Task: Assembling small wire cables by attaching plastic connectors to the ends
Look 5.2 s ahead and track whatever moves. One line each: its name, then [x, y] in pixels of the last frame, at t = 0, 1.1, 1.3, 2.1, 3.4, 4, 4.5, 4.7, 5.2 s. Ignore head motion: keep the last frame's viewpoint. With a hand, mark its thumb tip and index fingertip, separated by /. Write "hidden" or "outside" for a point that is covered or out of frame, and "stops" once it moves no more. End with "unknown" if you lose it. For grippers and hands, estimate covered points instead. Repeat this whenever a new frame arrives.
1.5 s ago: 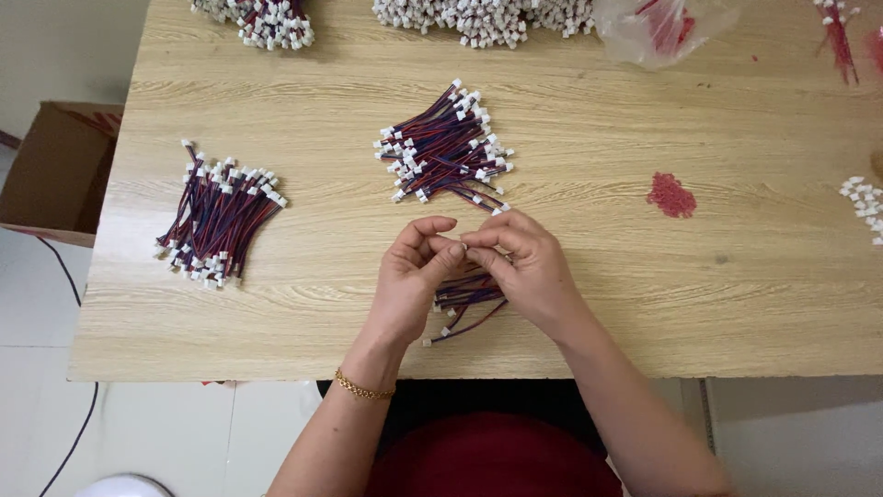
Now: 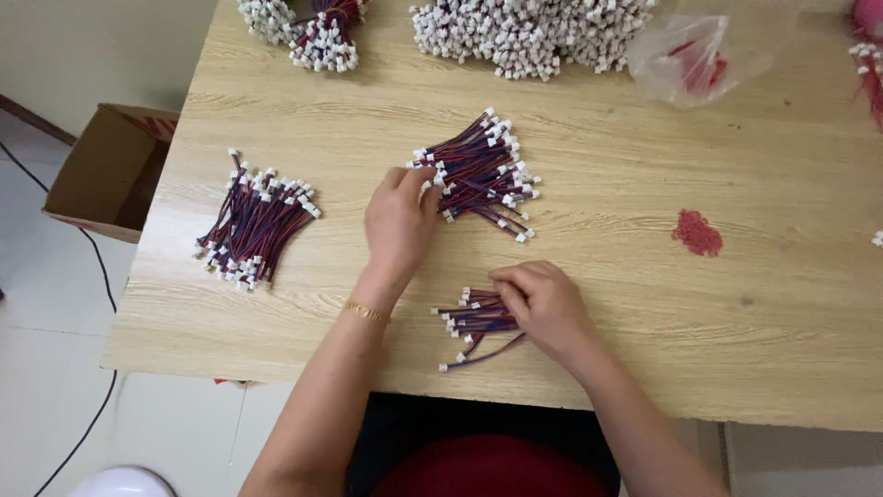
red and blue cable with white connectors: hidden [491, 237] [494, 243] [508, 269] [509, 273] [501, 268] [499, 268] [496, 269] [502, 275]
left hand: [436, 187]/[433, 172] [441, 237]/[441, 225] [445, 245]/[447, 233] [463, 264]/[465, 255] [477, 266]/[471, 251] [474, 265]/[469, 252] [474, 264]/[468, 251] [479, 266]/[475, 252] [483, 272]/[481, 254]
right hand: [499, 285]/[491, 279] [696, 284]/[697, 272] [685, 283]/[686, 272] [599, 270]/[612, 265] [497, 274]/[498, 269] [510, 270]/[510, 262] [495, 269]/[494, 263] [489, 271]/[490, 263] [486, 274]/[494, 266]

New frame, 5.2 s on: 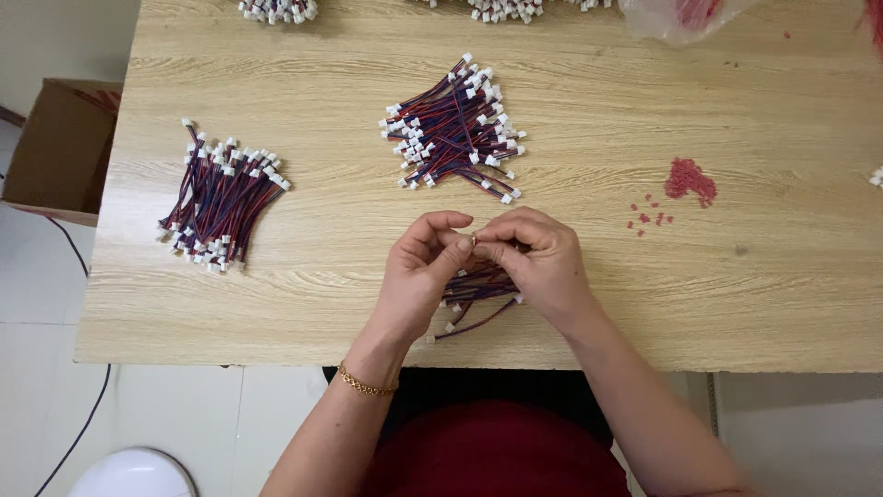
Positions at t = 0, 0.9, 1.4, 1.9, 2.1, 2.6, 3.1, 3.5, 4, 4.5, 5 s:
red and blue cable with white connectors: hidden hidden hidden hidden [465, 155] [487, 238] [484, 221] [491, 229] [482, 229] [473, 232] [489, 238]
left hand: [469, 241]/[465, 222] [473, 243]/[471, 226] [466, 242]/[463, 220] [447, 236]/[447, 232] [440, 235]/[440, 225] [436, 222]/[439, 207] [435, 225]/[435, 216] [438, 230]/[445, 221] [449, 230]/[450, 222] [447, 230]/[446, 215] [450, 237]/[447, 218]
right hand: [471, 243]/[479, 234] [478, 248]/[480, 238] [481, 250]/[475, 240] [467, 167]/[486, 150] [470, 164]/[485, 154] [529, 255]/[532, 246] [628, 228]/[642, 225] [640, 218]/[645, 222] [505, 229]/[506, 215] [462, 232]/[464, 227] [466, 241]/[466, 234]

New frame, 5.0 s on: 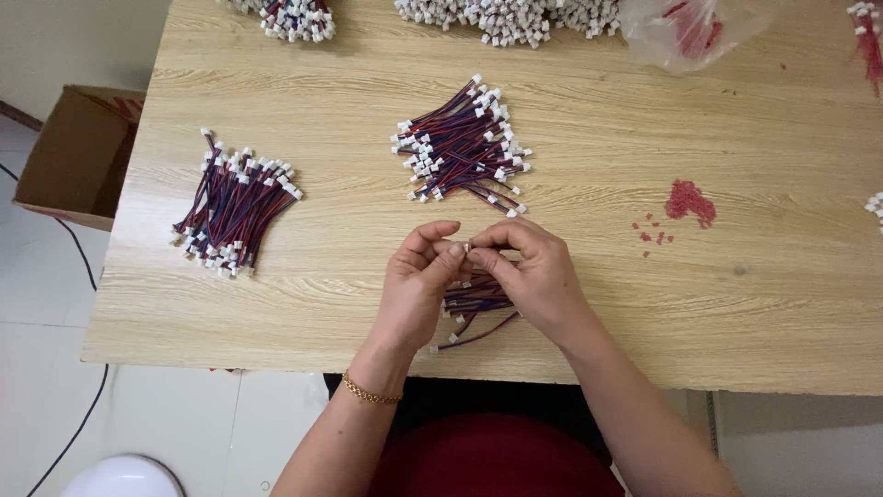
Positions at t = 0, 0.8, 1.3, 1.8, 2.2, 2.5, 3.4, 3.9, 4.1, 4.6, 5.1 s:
red and blue cable with white connectors: [494, 248] [494, 252] [473, 248] hidden hidden hidden hidden hidden hidden hidden hidden
small bunch of red and blue cables: [476, 297] [476, 297] [477, 293] [487, 280] [498, 273] [502, 278] [424, 253] [283, 216] [283, 212] hidden hidden
left hand: [457, 246]/[454, 228] [465, 250]/[466, 228] [439, 297]/[411, 248] [461, 295]/[432, 247] [510, 348]/[491, 235] [493, 349]/[494, 242] [401, 280]/[400, 257] [279, 231]/[269, 224] [288, 236]/[263, 207] [424, 150]/[423, 141] [426, 130]/[431, 128]
right hand: [472, 250]/[472, 243] [478, 254]/[471, 245] [498, 344]/[498, 254] [557, 265]/[536, 230] [598, 254]/[576, 225] [578, 256]/[562, 235] [548, 250]/[525, 227] [526, 250]/[510, 234] [523, 251]/[507, 234] [660, 248]/[665, 235] [655, 258]/[658, 251]

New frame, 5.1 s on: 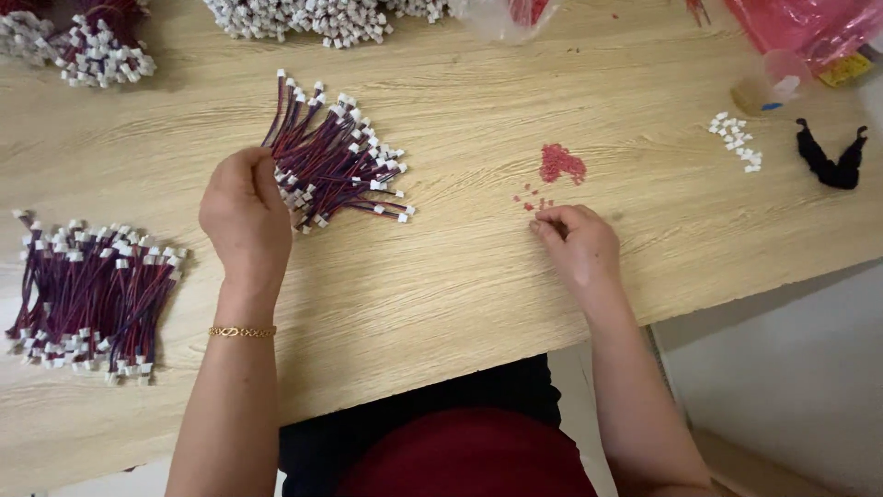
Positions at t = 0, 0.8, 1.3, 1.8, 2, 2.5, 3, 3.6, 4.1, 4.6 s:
red and blue cable with white connectors: [290, 149] [377, 244] [373, 264] [381, 273] [383, 278] [385, 277] [387, 274] [399, 283] stops
red and blue cable with white connectors: hidden hidden hidden hidden hidden hidden hidden hidden [329, 171] [353, 254]
left hand: [262, 157]/[267, 153] [324, 273]/[323, 261] [334, 280]/[338, 267] [345, 288]/[333, 267] [349, 291]/[337, 268] [353, 285]/[345, 264] [357, 288]/[347, 267] [300, 187]/[311, 170] [309, 162]/[309, 160] [313, 273]/[311, 261]
right hand: [537, 226]/[538, 217] [451, 251]/[458, 241] [362, 282]/[361, 271] [343, 291]/[339, 282] [346, 296]/[345, 285] [352, 291]/[351, 284] [366, 290]/[354, 281] [397, 280]/[377, 272] [520, 205]/[529, 197] [493, 219]/[495, 219]

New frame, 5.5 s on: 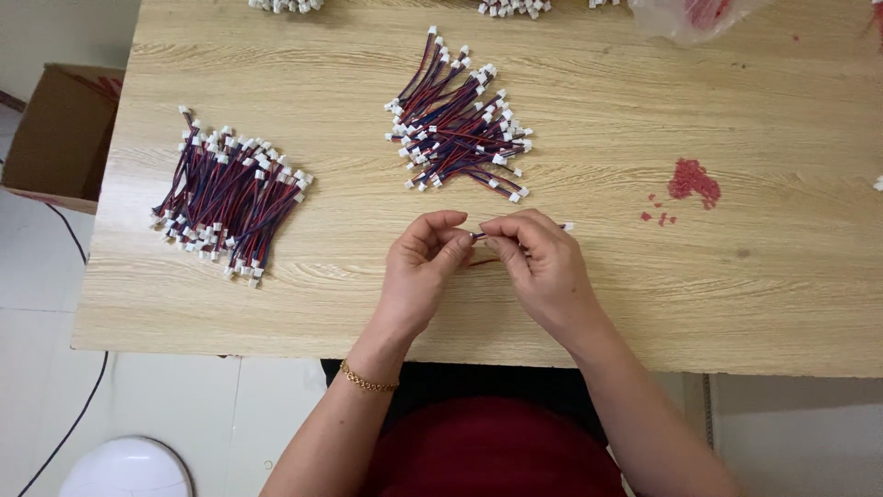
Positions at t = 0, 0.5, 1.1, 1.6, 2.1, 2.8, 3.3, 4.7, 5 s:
red and blue cable with white connectors: [502, 233] [495, 244] [496, 246] [495, 255] [500, 248] [492, 253] [497, 278] stops
red and blue cable with white connectors: hidden hidden hidden hidden hidden hidden [458, 130] [510, 224] [486, 235]
left hand: [467, 238]/[463, 217] [472, 243]/[467, 220] [473, 242]/[471, 218] [471, 253]/[468, 225] [471, 248]/[468, 220] [430, 166]/[436, 147] [439, 128]/[443, 124] [458, 231]/[457, 214] [462, 236]/[454, 215]
right hand: [491, 233]/[484, 227] [479, 246]/[482, 239] [477, 248]/[482, 240] [479, 258]/[479, 250] [484, 252]/[480, 246] [516, 257]/[505, 252] [675, 213]/[678, 205] [474, 237]/[477, 227] [473, 235]/[475, 230]

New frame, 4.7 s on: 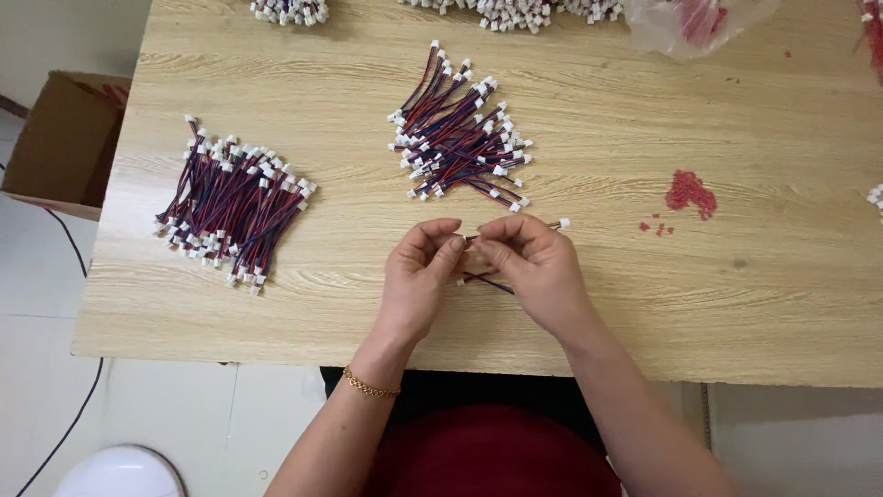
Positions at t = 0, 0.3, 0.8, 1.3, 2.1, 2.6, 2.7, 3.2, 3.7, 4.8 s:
red and blue cable with white connectors: [510, 233] [487, 244] [501, 250] [498, 254] [489, 269] [518, 267] [518, 267] [518, 267] [518, 267] hidden
red and blue cable with white connectors: hidden hidden hidden hidden hidden [464, 133] [473, 158] [504, 233] [511, 226] [500, 252]
left hand: [460, 240]/[459, 223] [464, 244]/[456, 224] [468, 251]/[464, 227] [468, 253]/[465, 221] [425, 176]/[422, 163] [415, 155]/[419, 141] [428, 179]/[431, 169] [452, 252]/[452, 239] [469, 248]/[465, 239] [468, 251]/[466, 229]
right hand: [475, 246]/[478, 235] [475, 244]/[477, 238] [476, 253]/[482, 247] [479, 260]/[479, 251] [491, 268]/[482, 260] [677, 245]/[680, 233] [660, 240]/[668, 230] [663, 223]/[667, 217] [603, 219]/[614, 210] [481, 253]/[485, 244]

